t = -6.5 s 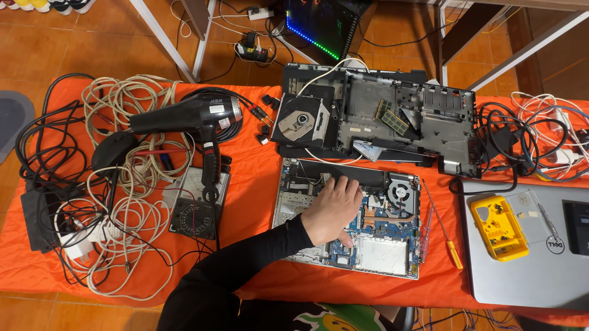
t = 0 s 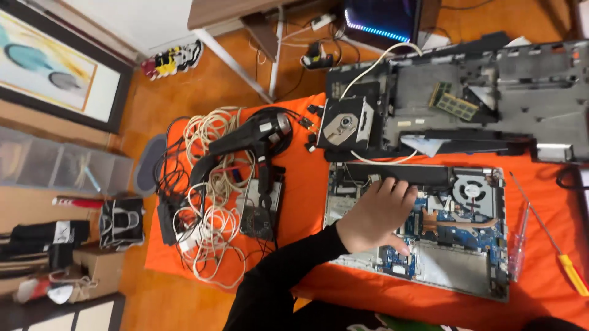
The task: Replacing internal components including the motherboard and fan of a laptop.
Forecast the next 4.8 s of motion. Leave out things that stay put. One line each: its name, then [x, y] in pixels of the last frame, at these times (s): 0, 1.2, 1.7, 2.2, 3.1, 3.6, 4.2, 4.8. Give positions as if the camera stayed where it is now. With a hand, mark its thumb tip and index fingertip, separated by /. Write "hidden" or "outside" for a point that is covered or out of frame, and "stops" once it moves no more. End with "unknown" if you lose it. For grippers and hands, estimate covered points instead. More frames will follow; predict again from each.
left hand: [406, 260]/[410, 191] [402, 260]/[406, 191] [403, 259]/[403, 192] [406, 260]/[405, 195] [390, 251]/[396, 193] [386, 235]/[397, 195] [389, 234]/[398, 196] [391, 234]/[399, 197]

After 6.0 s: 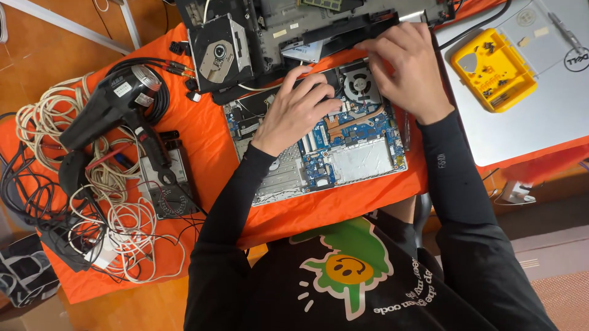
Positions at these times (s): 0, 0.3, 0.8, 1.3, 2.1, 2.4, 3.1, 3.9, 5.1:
left hand: [329, 108]/[337, 104] [327, 105]/[338, 102] [329, 106]/[339, 104] [337, 107]/[341, 99] [338, 108]/[334, 103] [336, 104]/[336, 100] [334, 100]/[338, 95] [342, 103]/[336, 98] [344, 89]/[335, 89]
right hand: [377, 56]/[365, 50] [375, 55]/[364, 49] [366, 62]/[357, 52] [353, 112]/[384, 74] [345, 113]/[370, 85] [346, 110]/[368, 85] [344, 109]/[368, 90] [348, 106]/[369, 88] [347, 108]/[367, 93]

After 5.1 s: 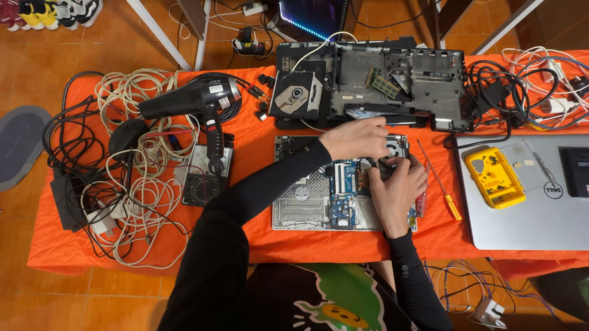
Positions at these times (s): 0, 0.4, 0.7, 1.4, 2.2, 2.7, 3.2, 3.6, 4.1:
left hand: [376, 154]/[369, 152] [380, 151]/[374, 150] [378, 151]/[374, 150] [375, 151]/[372, 151] [371, 155]/[375, 151] [370, 157]/[378, 151] [363, 162]/[367, 157] [360, 160]/[365, 156] [365, 145]/[363, 128]
right hand: [374, 169]/[391, 163] [375, 170]/[394, 164] [376, 170]/[394, 164] [376, 173]/[394, 167] [370, 181]/[389, 177] [371, 184]/[390, 179] [381, 185]/[400, 172] stops

